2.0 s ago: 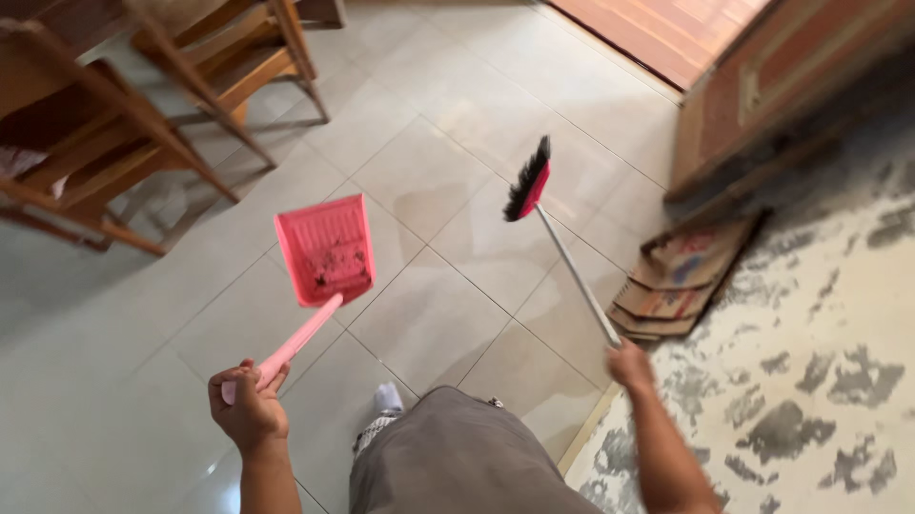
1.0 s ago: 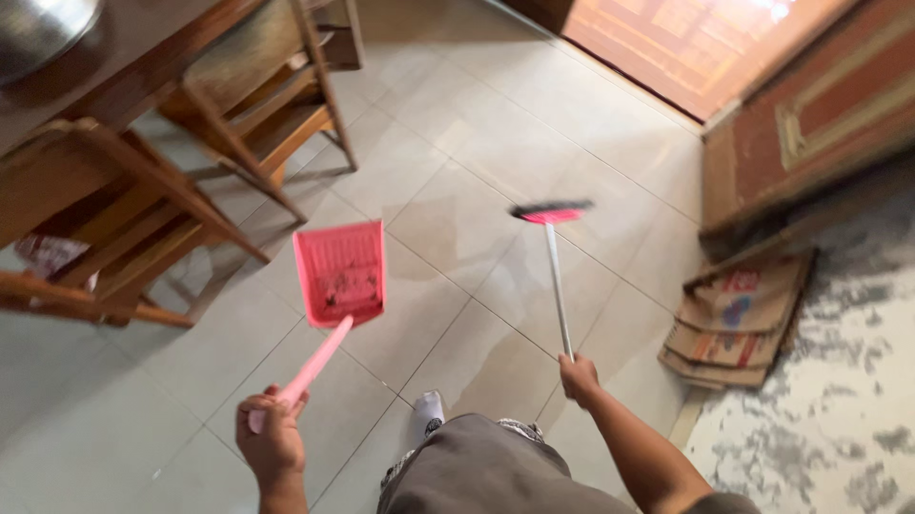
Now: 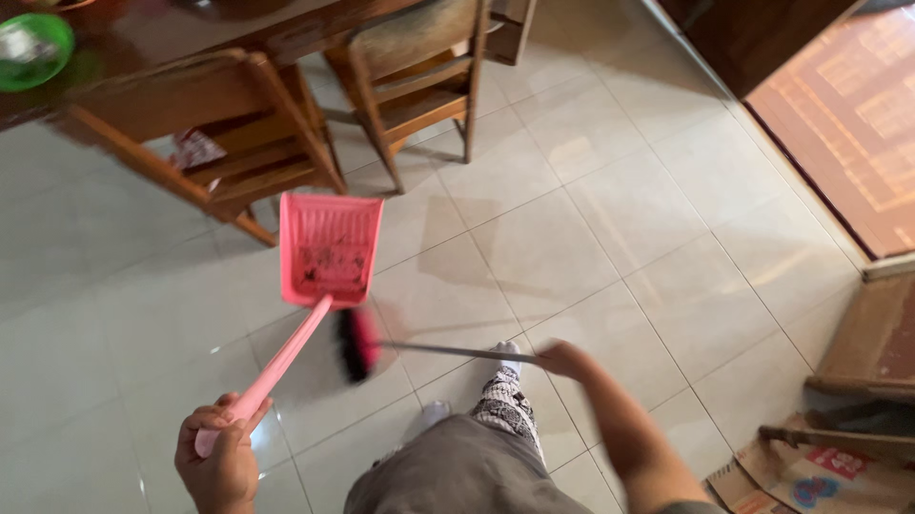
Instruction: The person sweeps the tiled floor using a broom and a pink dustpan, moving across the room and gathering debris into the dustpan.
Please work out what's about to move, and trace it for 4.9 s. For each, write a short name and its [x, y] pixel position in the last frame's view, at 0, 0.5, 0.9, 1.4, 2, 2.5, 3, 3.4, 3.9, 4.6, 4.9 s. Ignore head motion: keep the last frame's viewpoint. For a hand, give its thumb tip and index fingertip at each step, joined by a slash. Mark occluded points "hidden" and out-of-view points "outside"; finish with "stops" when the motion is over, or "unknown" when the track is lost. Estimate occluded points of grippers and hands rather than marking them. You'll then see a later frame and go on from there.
pink long-handled dustpan: [327, 254] [419, 222] [470, 202] [498, 146] [536, 95] [580, 93] [639, 89] [650, 58] [641, 15] [650, 10] [681, 24]
pink broom with black bristles: [362, 343] [599, 254] [510, 111] [537, 92] [606, 69] [513, 19] [690, 114] [726, 52] outside [743, 39] [787, 147]
left hand: [236, 424]/[226, 426] [321, 281]/[316, 282] [370, 240]/[364, 226] [425, 157]/[426, 147] [472, 107]/[469, 107] [558, 95]/[553, 95] [599, 72]/[598, 70] [599, 35]/[597, 36] [600, 9]/[600, 8] outside outside
right hand: [521, 356]/[538, 363] [667, 398]/[663, 398] [608, 282]/[604, 277] [606, 188]/[599, 191] [667, 208]/[670, 207] [582, 95]/[573, 91] [733, 230]/[722, 247] [735, 168]/[727, 177] [644, 33]/[639, 33] [714, 113]/[710, 116] [727, 198]/[712, 206]

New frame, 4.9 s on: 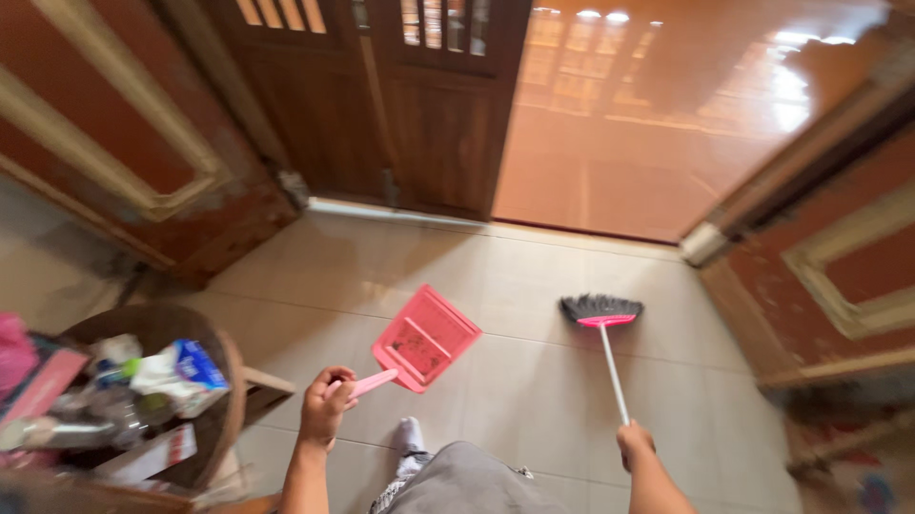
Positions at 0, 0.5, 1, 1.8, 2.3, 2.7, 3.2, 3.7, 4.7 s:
pink long-handled dustpan: [423, 341] [481, 423] outside outside outside outside outside outside outside
pink broom with black bristles: [602, 314] [648, 424] [658, 491] outside outside outside outside outside outside
left hand: [351, 383]/[351, 376] [405, 419]/[401, 408] outside outside outside outside outside outside outside
right hand: [624, 418]/[618, 428] outside outside outside outside outside outside outside outside

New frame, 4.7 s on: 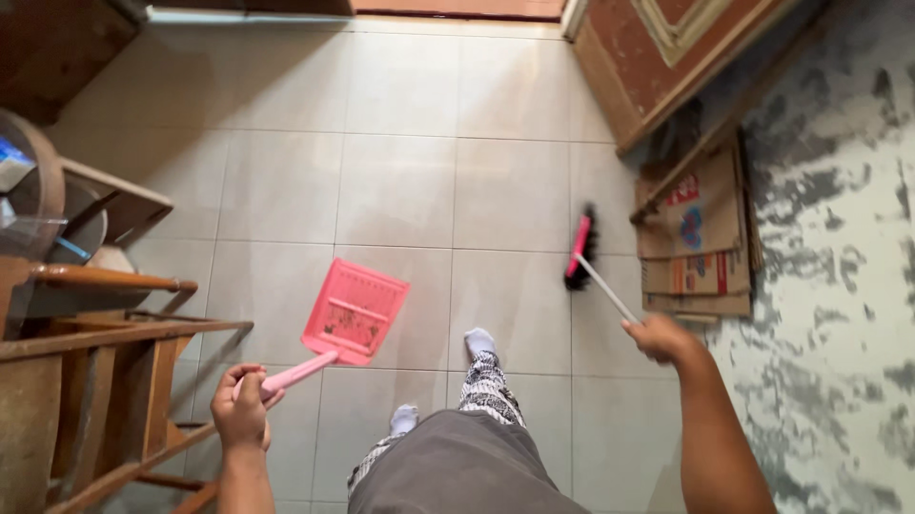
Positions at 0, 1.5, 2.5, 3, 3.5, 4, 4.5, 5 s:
pink long-handled dustpan: [353, 314] outside outside outside outside outside outside outside
pink broom with black bristles: [580, 248] [560, 408] outside outside [428, 381] outside outside [378, 424]
left hand: [255, 372]/[256, 367] outside outside outside outside outside outside outside
right hand: [621, 321]/[642, 345] [591, 464]/[601, 466] [580, 382]/[585, 383] [602, 337]/[571, 343] [564, 330]/[566, 337] [545, 482]/[529, 481] [534, 459]/[531, 455] [526, 439]/[522, 432]

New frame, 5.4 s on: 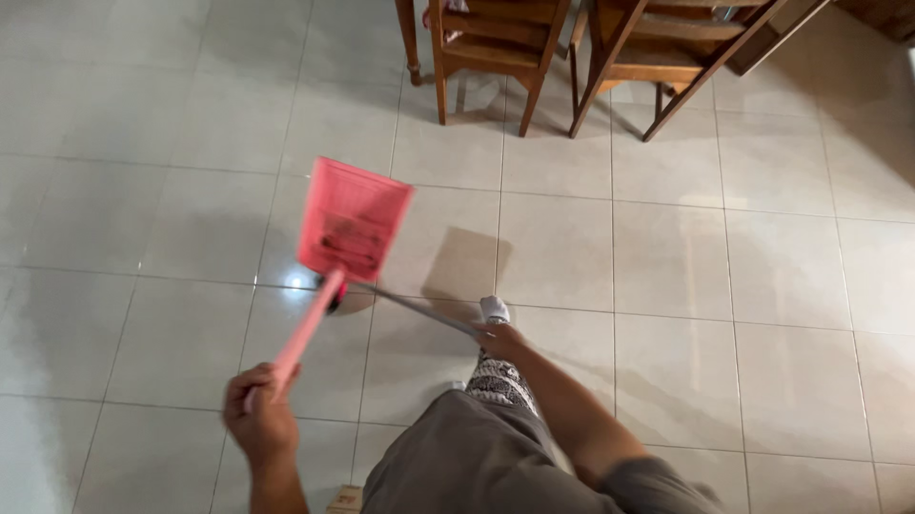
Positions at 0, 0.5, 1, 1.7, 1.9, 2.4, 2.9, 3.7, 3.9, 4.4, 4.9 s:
pink long-handled dustpan: [350, 224] [337, 161] [377, 116] [230, 171] [189, 135] [229, 74] [259, 55] [258, 53] [254, 47] [264, 93] [325, 147]
pink broom with black bristles: [333, 290] [504, 158] [690, 177] [327, 81] [293, 73] [292, 56] outside [394, 1] [391, 23] [360, 106] [333, 205]
left hand: [268, 380]/[267, 376] [256, 283]/[250, 280] [276, 226]/[272, 226] [201, 279]/[198, 275] [164, 239]/[161, 238] [190, 198]/[194, 199] [193, 181]/[191, 177] [179, 147]/[181, 147] [184, 160]/[178, 160] [173, 160]/[178, 162] [237, 144]/[240, 146]
right hand: [474, 336]/[470, 326] [602, 292]/[596, 290] [609, 218]/[613, 222] [398, 123]/[391, 131] [398, 125]/[397, 125] [369, 140]/[368, 134] [397, 13]/[397, 12] [422, 104]/[420, 129] [420, 137]/[424, 134] [415, 228]/[425, 221] [429, 373]/[418, 363]

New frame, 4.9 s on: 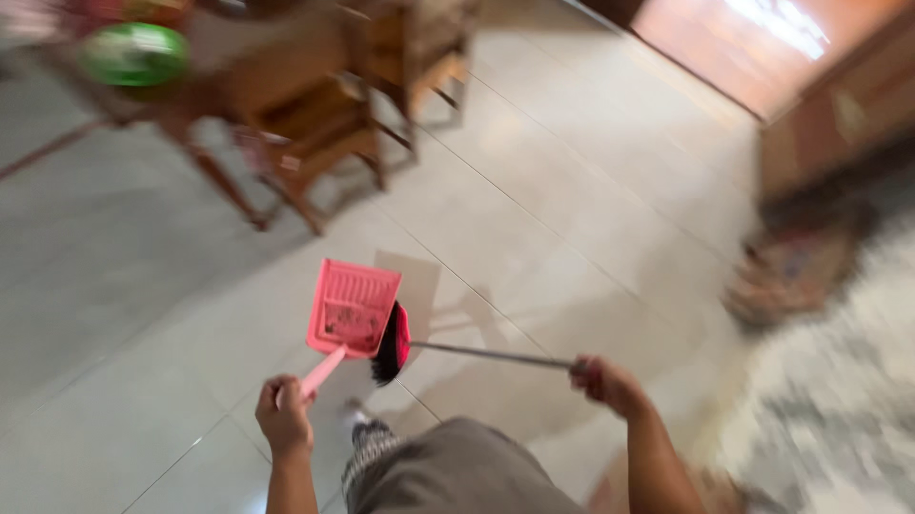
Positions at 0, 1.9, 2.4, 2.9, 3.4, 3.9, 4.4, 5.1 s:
pink long-handled dustpan: [352, 311] [532, 190] [510, 176] [492, 187] [502, 206] [574, 209] [636, 208] [766, 132]
pink broom with black bristles: [395, 343] [629, 171] [679, 122] [608, 270] [683, 197] [744, 349] [757, 234] [800, 275]
left hand: [292, 381]/[294, 380] [459, 211]/[459, 210] [437, 206]/[439, 203] [398, 222]/[401, 217] [427, 205]/[429, 205] [474, 214]/[476, 211] [574, 199]/[574, 199] [650, 127]/[652, 121]
right hand: [585, 356]/[570, 360] [609, 272]/[610, 267] [606, 218]/[604, 220] [543, 247]/[542, 254] [625, 308]/[628, 318] [647, 327]/[652, 334] [731, 309]/[735, 309] [749, 280]/[760, 285]

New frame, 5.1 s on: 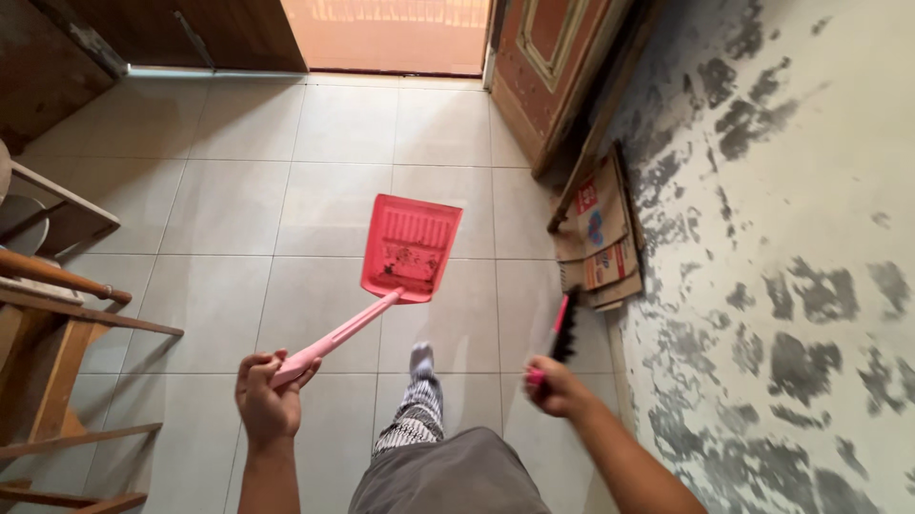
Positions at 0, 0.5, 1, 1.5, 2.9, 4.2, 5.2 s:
pink long-handled dustpan: [409, 251] [305, 205] [264, 181] [305, 239] [386, 323] [381, 268] [335, 208]
pink broom with black bristles: [563, 328] [444, 148] [465, 97] [321, 32] [371, 132] [352, 108] [335, 74]
left hand: [269, 364]/[266, 356] [229, 270]/[227, 267] [219, 273]/[218, 272] [274, 322]/[277, 322] [382, 355]/[385, 355] [395, 299]/[398, 299] [316, 236]/[316, 242]
right hand: [528, 365]/[538, 369] [513, 260]/[503, 255] [456, 167]/[463, 165] [360, 130]/[363, 132] [450, 158]/[452, 159] [416, 151]/[411, 148] [509, 95]/[498, 85]

